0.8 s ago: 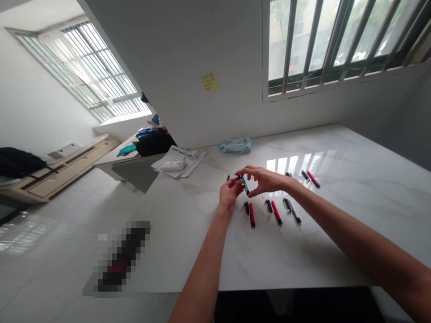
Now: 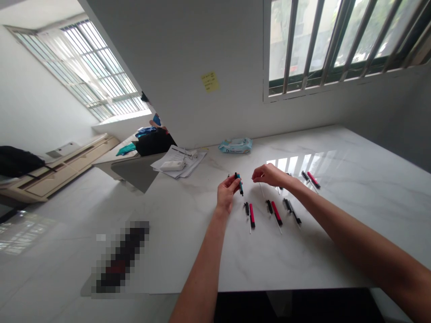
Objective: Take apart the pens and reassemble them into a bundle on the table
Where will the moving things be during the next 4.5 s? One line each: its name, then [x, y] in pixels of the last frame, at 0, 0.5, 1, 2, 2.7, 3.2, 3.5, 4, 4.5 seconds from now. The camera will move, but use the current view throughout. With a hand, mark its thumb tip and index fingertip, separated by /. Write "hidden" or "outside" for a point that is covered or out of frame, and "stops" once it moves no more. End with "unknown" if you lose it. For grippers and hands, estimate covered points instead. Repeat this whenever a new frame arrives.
thin pen refill: [262, 191] [262, 191] [262, 191] [256, 187] [257, 162] [254, 166] [245, 168] stops
right hand: [254, 180]/[253, 180] [247, 175]/[248, 174] [249, 179]/[246, 175] [259, 183]/[258, 186] [250, 163]/[248, 165] [248, 165]/[244, 170] [252, 179]/[248, 174] [256, 181]/[252, 179] [257, 180]/[255, 182]

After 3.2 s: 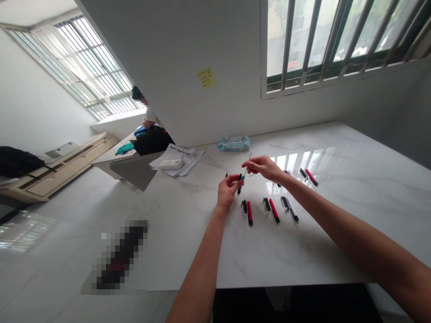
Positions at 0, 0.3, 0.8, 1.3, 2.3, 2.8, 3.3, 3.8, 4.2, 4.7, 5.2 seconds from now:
teal pen barrel: [240, 184] [238, 181] [237, 181] [237, 181] [241, 182] [241, 183] [239, 181] [230, 180] [231, 181] [231, 181] [237, 182]
black pen grip section: [240, 177] [235, 175] [234, 174] [235, 175] [240, 177] [240, 176] [243, 166] [256, 161] [255, 165] [255, 165] [250, 174]
thin pen refill: [248, 164] [239, 166] [237, 165] [239, 166] [247, 169] [245, 170] [243, 170] [242, 170] [242, 172] [242, 173] hidden
left hand: [245, 180]/[241, 176] [241, 178]/[237, 174] [240, 177]/[235, 173] [241, 178]/[237, 174] [245, 180]/[241, 176] [245, 180]/[241, 176] [242, 179]/[238, 174] [234, 179]/[236, 176] [236, 179]/[237, 175] [237, 179]/[237, 176] [243, 181]/[244, 178]
right hand: [245, 163]/[241, 169] [250, 177]/[246, 172] [254, 179]/[250, 177] [255, 178]/[253, 181] [252, 158]/[254, 154] [246, 171]/[246, 164] [246, 164]/[246, 162] [255, 165]/[249, 163] [254, 168]/[248, 167] [256, 169]/[249, 168] [252, 178]/[247, 176]

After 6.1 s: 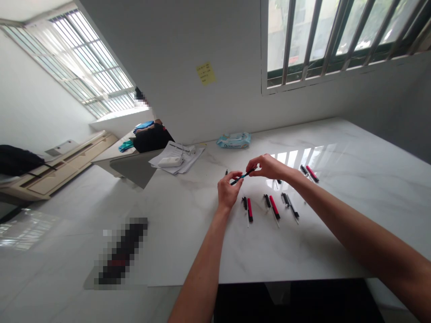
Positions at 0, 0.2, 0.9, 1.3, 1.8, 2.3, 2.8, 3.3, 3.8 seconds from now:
black pen grip section: [250, 171] [249, 172] [247, 173] [248, 173] [248, 173] [248, 174] [250, 175] [246, 181] [249, 174]
right hand: [249, 175]/[246, 174] [247, 174]/[247, 175] [251, 171]/[253, 176] [250, 171]/[254, 176] [248, 173]/[252, 175] [248, 174]/[251, 174] [248, 177]/[250, 177] [247, 184]/[248, 183] [249, 174]/[249, 173]

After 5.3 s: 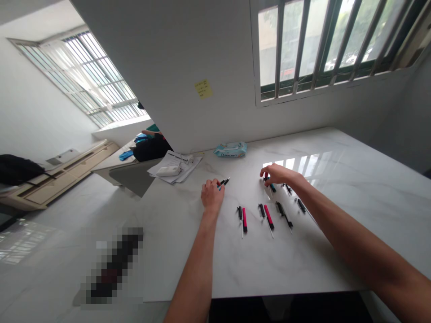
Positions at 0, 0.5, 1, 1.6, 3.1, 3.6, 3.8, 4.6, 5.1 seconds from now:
black pen grip section: [266, 179] [266, 179] [267, 181] [250, 179] [256, 183] [256, 184] stops
left hand: [222, 186]/[220, 186] [222, 187]/[221, 187] [220, 188]/[223, 182] [246, 182]/[243, 180] [259, 186]/[259, 184] stops
right hand: [266, 185]/[261, 177] [265, 183]/[262, 178] [265, 177]/[264, 177] [249, 173]/[249, 174] [264, 183]/[263, 182] stops

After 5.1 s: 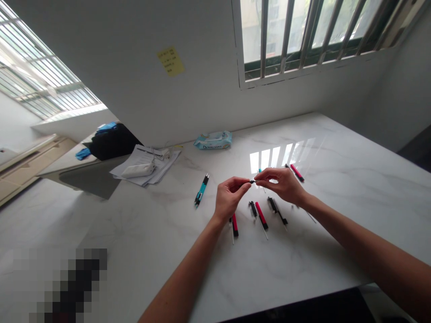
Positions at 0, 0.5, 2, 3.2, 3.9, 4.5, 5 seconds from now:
teal pen barrel: [261, 172] [261, 172] [262, 177] [242, 186] [242, 190] [245, 185] [240, 182]
black pen grip section: [250, 182] [251, 185] [239, 177] [236, 176] [244, 181] [245, 182] [240, 179]
left hand: [253, 184]/[251, 182] [255, 187]/[253, 185] [248, 182]/[245, 178] [244, 181]/[245, 176] [249, 187]/[249, 183] [249, 188]/[249, 183] [245, 184]/[245, 180]
right hand: [257, 184]/[255, 181] [256, 182]/[258, 188] [268, 188]/[256, 164] [259, 183]/[259, 181] [254, 172]/[246, 170] [253, 184]/[249, 175] [258, 179]/[255, 179]

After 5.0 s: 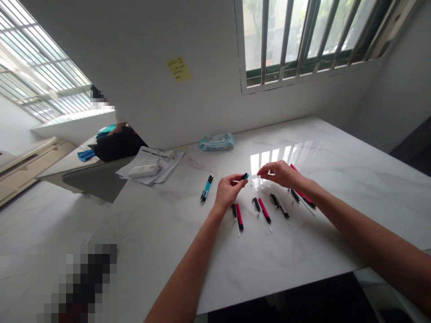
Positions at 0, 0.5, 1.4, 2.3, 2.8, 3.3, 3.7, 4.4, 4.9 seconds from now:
thin pen refill: [263, 183] [263, 183] [263, 183] [263, 183] [263, 181] [267, 159] [265, 158] [240, 157] [257, 168]
left hand: [249, 180]/[248, 177] [244, 176]/[243, 174] [250, 183]/[249, 180] [250, 178]/[248, 176] [250, 177]/[247, 175] [250, 178]/[247, 176] [253, 179]/[251, 177] [245, 173]/[242, 170] [245, 180]/[247, 176]
right hand: [261, 176]/[257, 177] [254, 181]/[246, 177] [253, 177]/[252, 176] [260, 174]/[257, 175] [259, 182]/[259, 186] [263, 161]/[258, 157] [257, 166]/[253, 168] [261, 175]/[253, 177] [262, 169]/[258, 163]

